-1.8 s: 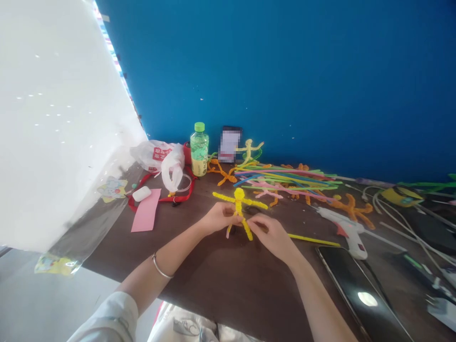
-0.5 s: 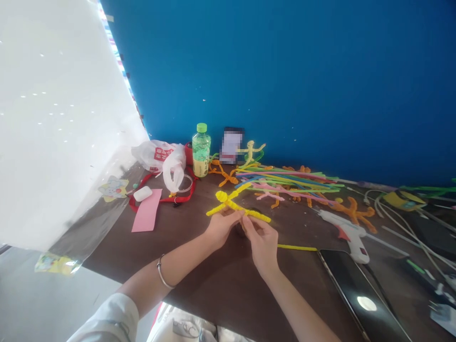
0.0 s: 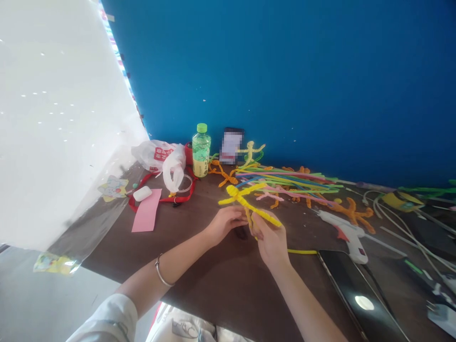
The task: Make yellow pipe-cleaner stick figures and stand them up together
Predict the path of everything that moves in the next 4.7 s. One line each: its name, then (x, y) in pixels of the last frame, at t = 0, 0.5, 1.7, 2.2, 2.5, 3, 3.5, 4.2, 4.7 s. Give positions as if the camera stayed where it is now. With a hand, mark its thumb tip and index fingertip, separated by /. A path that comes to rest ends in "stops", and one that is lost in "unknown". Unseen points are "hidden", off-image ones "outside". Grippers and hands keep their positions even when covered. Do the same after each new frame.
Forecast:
yellow pipe-cleaner stick figure: (241, 200) (235, 214) (235, 219) (229, 209) (225, 205) (232, 220) (232, 227) (232, 231) (233, 231)
long yellow pipe cleaner: (291, 251) (272, 255) (282, 254) (305, 249) (291, 231) (290, 227) (289, 230) (289, 237) (289, 237)
left hand: (243, 215)/(248, 213) (242, 213)/(241, 207) (246, 230)/(238, 222) (241, 215)/(232, 213) (237, 206)/(227, 206) (237, 207)/(237, 204) (237, 210)/(239, 207) (238, 215)/(239, 209) (240, 214)/(240, 208)
right hand: (255, 213)/(253, 211) (252, 219)/(253, 221) (250, 222)/(252, 227) (246, 211)/(247, 215) (246, 216)/(241, 214) (246, 214)/(242, 214) (243, 217)/(241, 219) stops

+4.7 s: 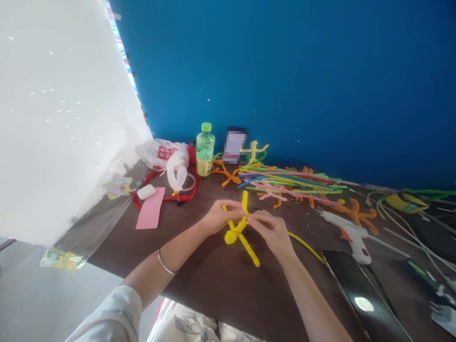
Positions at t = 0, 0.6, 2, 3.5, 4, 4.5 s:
yellow pipe-cleaner stick figure: (237, 230) (241, 231) (242, 235) (246, 235) (243, 237) (237, 237)
long yellow pipe cleaner: (294, 237) (296, 226) (296, 229) (298, 228) (308, 241) (267, 230)
left hand: (245, 213)/(244, 207) (247, 214)/(247, 210) (247, 217)/(248, 214) (250, 216)/(249, 212) (246, 218)/(247, 213) (245, 223)/(249, 218)
right hand: (249, 218)/(244, 220) (250, 216)/(248, 213) (250, 219)/(247, 218) (253, 219)/(248, 217) (259, 221)/(252, 219) (265, 225)/(259, 224)

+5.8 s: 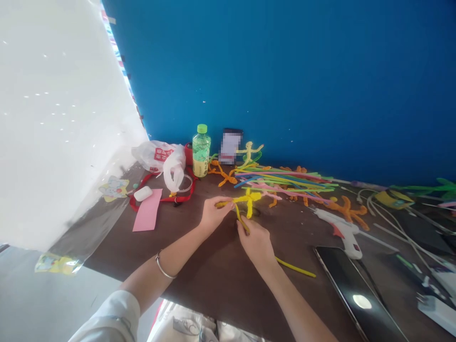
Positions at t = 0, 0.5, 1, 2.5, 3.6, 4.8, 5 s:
yellow pipe-cleaner stick figure: (246, 199) (247, 206) (258, 230) (234, 184) (234, 184) (256, 223) (255, 209)
long yellow pipe cleaner: (279, 261) (296, 278) hidden (247, 259) (224, 271) (255, 203) (299, 217)
left hand: (234, 204)/(233, 201) (232, 206)/(236, 205) (241, 216)/(239, 211) (226, 199)/(215, 198) (225, 196)/(215, 201) (241, 214)/(222, 208) (238, 214)/(222, 208)
right hand: (241, 222)/(237, 220) (244, 226)/(244, 233) unknown

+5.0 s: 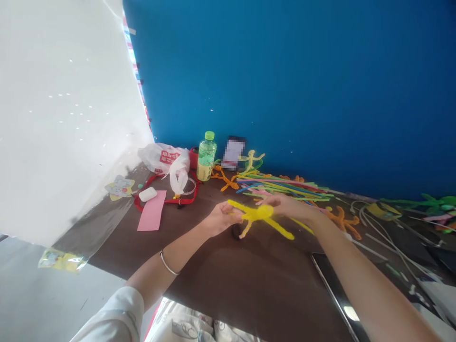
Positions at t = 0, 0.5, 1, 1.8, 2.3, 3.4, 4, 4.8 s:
yellow pipe-cleaner stick figure: (258, 214) (239, 191) (239, 190) (246, 196) (251, 200) (251, 203) (244, 201) (252, 206)
long yellow pipe cleaner: (299, 223) (266, 259) (239, 266) (260, 240) (287, 263) (287, 275) (277, 263) (286, 273)
left hand: (242, 218)/(226, 211) (230, 201)/(217, 206) (229, 201)/(214, 206) (234, 202)/(215, 208) (237, 207)/(218, 210) (240, 216)/(247, 212) (243, 211)/(245, 209) (246, 218)/(250, 215)
right hand: (261, 211)/(262, 213) (242, 221)/(242, 225) (232, 227)/(228, 227) (255, 219)/(255, 214) (246, 210)/(242, 210) (246, 216)/(243, 214) (246, 214)/(243, 211) (259, 215)/(257, 213)

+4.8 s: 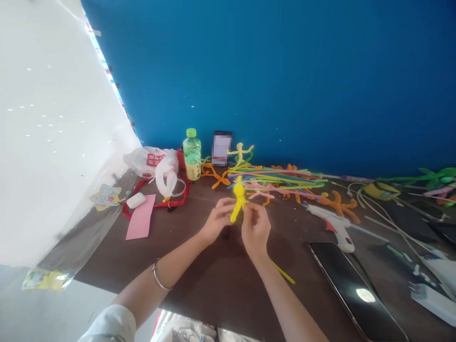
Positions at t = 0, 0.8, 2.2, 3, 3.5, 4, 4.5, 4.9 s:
yellow pipe-cleaner stick figure: (239, 201) (223, 217) (225, 211) (224, 221) (222, 210) (226, 213) (222, 217) (221, 208)
long yellow pipe cleaner: (278, 268) (275, 229) (284, 233) (279, 232) (268, 233) (288, 231) (240, 221) (270, 235)
left hand: (234, 214)/(239, 211) (233, 218)/(232, 218) (231, 210)/(231, 207) (234, 223)/(233, 224) (229, 207)/(229, 205) (234, 220)/(235, 216) (231, 216)/(231, 216) (227, 206)/(226, 203)
right hand: (247, 209)/(245, 208) (238, 220)/(231, 220) (246, 213)/(240, 211) (238, 217)/(237, 219) (233, 218)/(228, 215) (246, 214)/(241, 212) (236, 215)/(233, 219) (235, 216)/(232, 215)

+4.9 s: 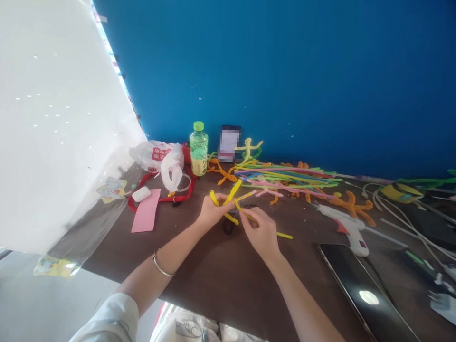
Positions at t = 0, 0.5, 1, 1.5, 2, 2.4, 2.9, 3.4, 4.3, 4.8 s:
yellow pipe-cleaner stick figure: (227, 205) (232, 208) (229, 223) (228, 210) (231, 207) (230, 212) (227, 213) (230, 208) stops
long yellow pipe cleaner: (279, 235) (296, 231) (248, 222) (242, 212) (291, 235) (297, 236) (244, 214) (290, 240) (243, 210) (248, 209)
left hand: (234, 203)/(233, 200) (239, 215)/(239, 211) (238, 227)/(238, 225) (236, 205)/(234, 205) (238, 209)/(240, 206) (243, 220)/(242, 218) (240, 210)/(239, 213) (240, 208)/(241, 208) (238, 205)/(239, 205) (242, 211)/(242, 209)
right hand: (242, 213)/(239, 212) (255, 213)/(248, 209) (246, 219)/(243, 221) (240, 212)/(237, 214) (251, 214)/(245, 211) (255, 211)/(251, 209) (244, 214)/(241, 217) (250, 215)/(244, 212) (242, 211)/(238, 213) (253, 214)/(245, 210)

